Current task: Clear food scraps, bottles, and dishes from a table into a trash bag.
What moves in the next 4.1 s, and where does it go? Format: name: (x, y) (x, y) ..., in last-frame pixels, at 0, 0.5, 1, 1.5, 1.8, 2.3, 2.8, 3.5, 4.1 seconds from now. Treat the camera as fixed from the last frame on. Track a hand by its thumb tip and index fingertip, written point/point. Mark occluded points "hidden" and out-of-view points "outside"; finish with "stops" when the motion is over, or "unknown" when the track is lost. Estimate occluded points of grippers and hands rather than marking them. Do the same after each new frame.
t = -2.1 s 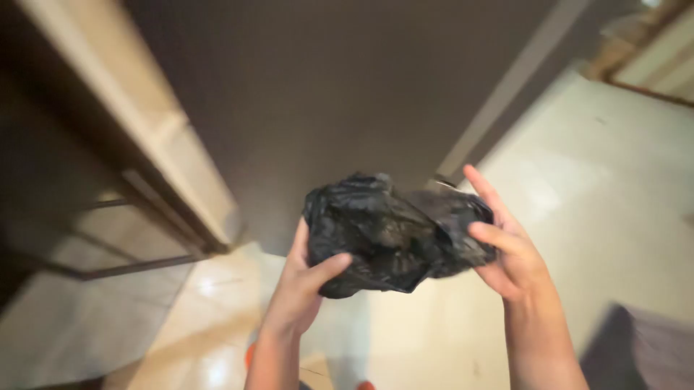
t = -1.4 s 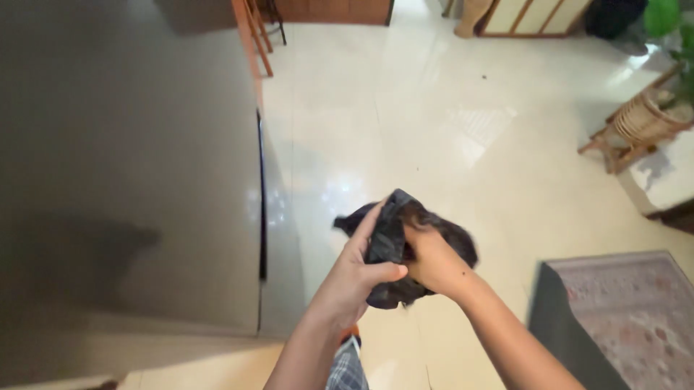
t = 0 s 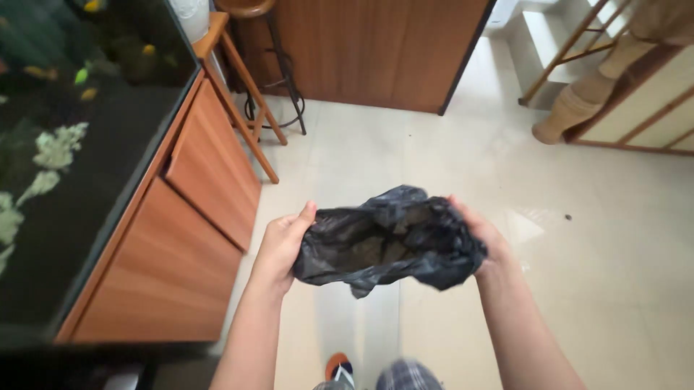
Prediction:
black plastic trash bag: (387, 243) (397, 64) outside outside outside outside outside outside outside
left hand: (309, 204)/(324, 221) (395, 43)/(382, 13) outside outside outside outside outside outside outside
right hand: (451, 201)/(435, 204) (428, 29)/(418, 31) outside outside outside outside outside outside outside

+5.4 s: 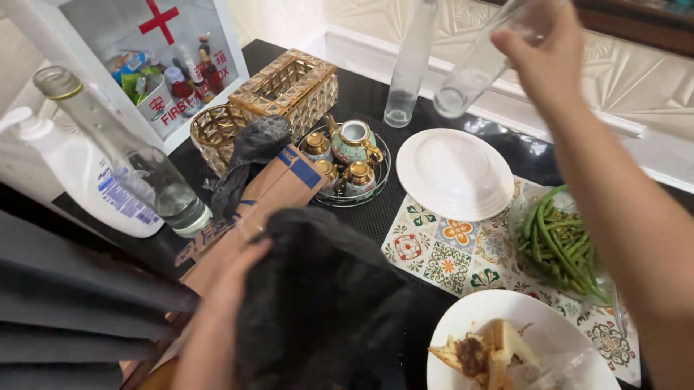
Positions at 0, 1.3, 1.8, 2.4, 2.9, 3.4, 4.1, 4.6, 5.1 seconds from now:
black plastic trash bag: (320, 303) (335, 327) (335, 327) (335, 327) (335, 327) (335, 327) (335, 327) (335, 327) (320, 306)
empty clear glass bottle: (493, 54) (432, 81) stops
brown cardboard piece with blue print: (260, 206) (260, 206) (239, 226) (274, 234) (252, 296) (244, 344) outside (317, 245) (335, 310)
left hand: (264, 243)/(272, 233) (191, 295)/(178, 278) (174, 287)/(173, 268) (132, 292)/(137, 242) (220, 348)/(239, 318) (211, 347)/(234, 355) outside/(184, 369) (272, 293)/(243, 220) (286, 286)/(291, 267)
right hand: (496, 38)/(518, 7) (386, 108)/(391, 90) (289, 174)/(306, 178) (375, 128)/(383, 126) (233, 320)/(227, 256) (240, 366)/(232, 323) outside/(173, 382) (337, 290)/(343, 221) (350, 324)/(336, 296)

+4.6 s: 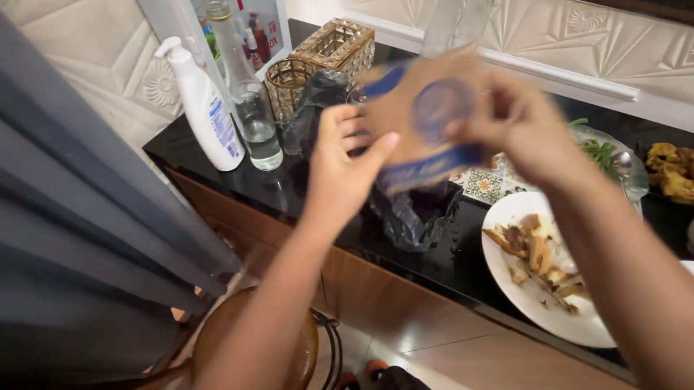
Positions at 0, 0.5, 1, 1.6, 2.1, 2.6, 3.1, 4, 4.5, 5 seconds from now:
black plastic trash bag: (418, 211) (405, 196) (403, 222) (391, 202) (388, 200) (392, 189) (380, 220) (410, 236) (439, 237) (444, 227)
brown cardboard piece with blue print: (423, 121) (417, 198) (402, 225) (378, 194) (363, 192) (375, 182) (365, 204) (398, 183) stops
crumpled dark plastic bag: (317, 108) (317, 108) (317, 108) (317, 108) (317, 108) (317, 108) (317, 108) (326, 146) (465, 167) (461, 240)
left hand: (400, 148)/(364, 109) (371, 189)/(371, 178) (383, 189)/(381, 180) (349, 186)/(332, 174) (334, 186)/(325, 173) (346, 163)/(326, 164) (350, 162)/(336, 139) (326, 216)/(329, 212) (362, 181)/(355, 172) (391, 177)/(381, 160)
right hand: (446, 146)/(440, 105) (433, 205)/(420, 184) (400, 200)/(396, 197) (408, 179)/(405, 154) (419, 159)/(420, 156) (428, 155)/(413, 120) (382, 178)/(365, 157) (338, 103)/(326, 98) (492, 91)/(479, 101) (448, 225)/(420, 230)

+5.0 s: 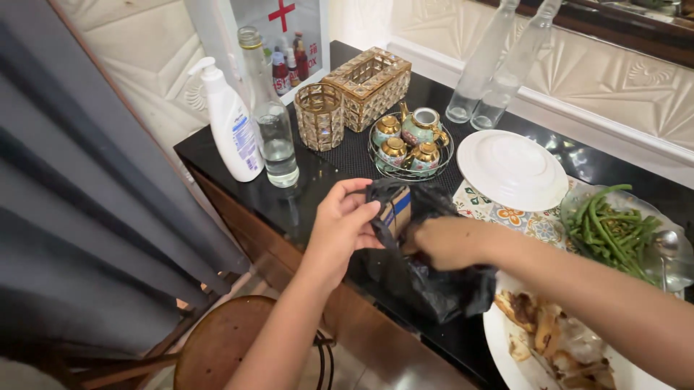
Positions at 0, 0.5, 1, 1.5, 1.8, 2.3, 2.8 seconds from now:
black plastic trash bag: (434, 260) (433, 239) stops
crumpled dark plastic bag: (450, 276) (438, 238) stops
white pump lotion bottle: (231, 125) (231, 125) (231, 125) (228, 98) (217, 85) (185, 60) (170, 27)
gold-collared glass bottle with water: (270, 110) (270, 110) (270, 109) (292, 94) (290, 93) (293, 94) (284, 94)
left hand: (374, 202)/(371, 184) (293, 191)/(292, 182) (235, 156)/(205, 133) (234, 141)/(243, 88) (238, 114)/(217, 90) (199, 77)/(168, 59) (292, 132)/(273, 99)
right hand: (432, 260)/(404, 259) (400, 169)/(392, 167) (253, 122)/(269, 86) (288, 114)/(286, 98) (287, 113)/(288, 98) (293, 114)/(291, 96) (274, 105)/(277, 93)

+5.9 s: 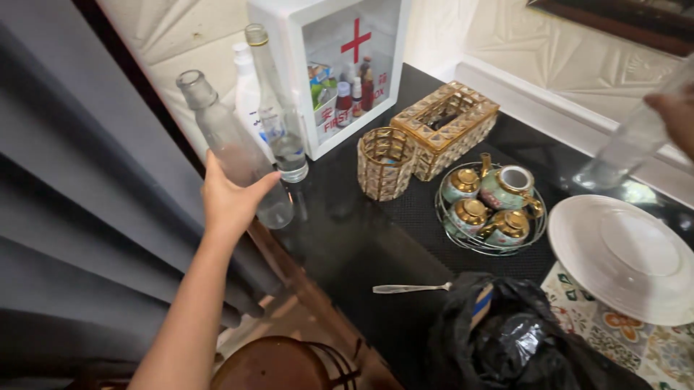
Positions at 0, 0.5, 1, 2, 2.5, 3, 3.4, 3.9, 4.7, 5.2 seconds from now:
empty clear glass bottle: (236, 149) (258, 147) (277, 138) (292, 142) stops
empty clear glass bottle: (640, 130) (396, 151) (319, 119) (327, 119) stops
green and gold tea set in wire tray: (491, 206) (491, 206) (491, 206) (491, 206) (495, 212) (526, 186) (524, 188) (536, 176) stops
gold crystal tissue box: (445, 127) (445, 127) (445, 127) (445, 127) (445, 127) (445, 127) (445, 127) (450, 136) (422, 115) (429, 111)
left hand: (278, 173)/(235, 147) (295, 175)/(245, 149) (310, 175)/(255, 138) (436, 219)/(426, 209) (450, 210)/(446, 211) (487, 196)/(483, 198) (499, 198)/(489, 201) (420, 137)/(405, 122) (401, 119)/(393, 109) (432, 70)/(436, 34)
right hand: (642, 108)/(669, 98) (413, 102)/(419, 75) (307, 120)/(333, 83) (602, 237)/(591, 229) (559, 214)/(551, 222) (591, 183)/(576, 184) (592, 180)/(578, 179) (482, 156)/(459, 128) (440, 125)/(429, 117) (404, 198)/(396, 177)

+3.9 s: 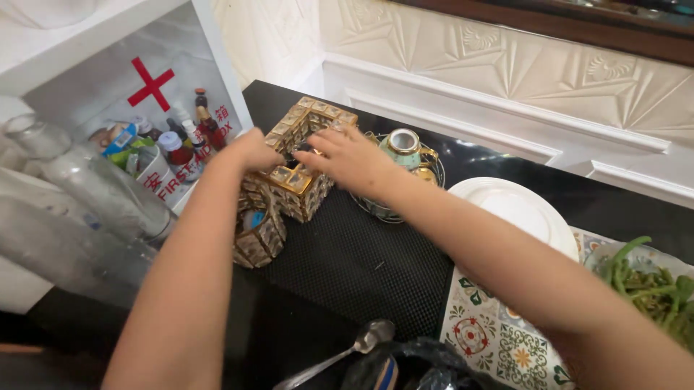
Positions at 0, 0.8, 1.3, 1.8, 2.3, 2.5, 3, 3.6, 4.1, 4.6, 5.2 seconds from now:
gold crystal tissue box: (301, 157) (269, 139) stops
round gold crystal holder: (256, 227) (256, 227) (238, 230) (210, 202) (211, 194) stops
empty white plate: (512, 225) (512, 225) (512, 225) (512, 225) (512, 225) (512, 225) (501, 234) (499, 233) (545, 215) (378, 212) (300, 257)
left hand: (279, 160)/(260, 148) (252, 147)/(243, 137) (216, 115)/(200, 76) (130, 236)/(133, 216) (255, 277)/(262, 242) (249, 278)/(255, 264) (259, 269)/(259, 260) (412, 256)/(415, 247) (376, 261)/(372, 270) (302, 233)/(309, 221) (248, 278)/(257, 270)
right hand: (336, 170)/(303, 149) (286, 148)/(272, 143) (261, 247)/(243, 230) (229, 220)/(213, 204) (439, 160)/(436, 144) (520, 177)/(518, 170) (514, 195)/(531, 203) (523, 199)/(527, 207) (589, 160)/(572, 158) (445, 175)/(433, 172) (413, 246)/(400, 227)

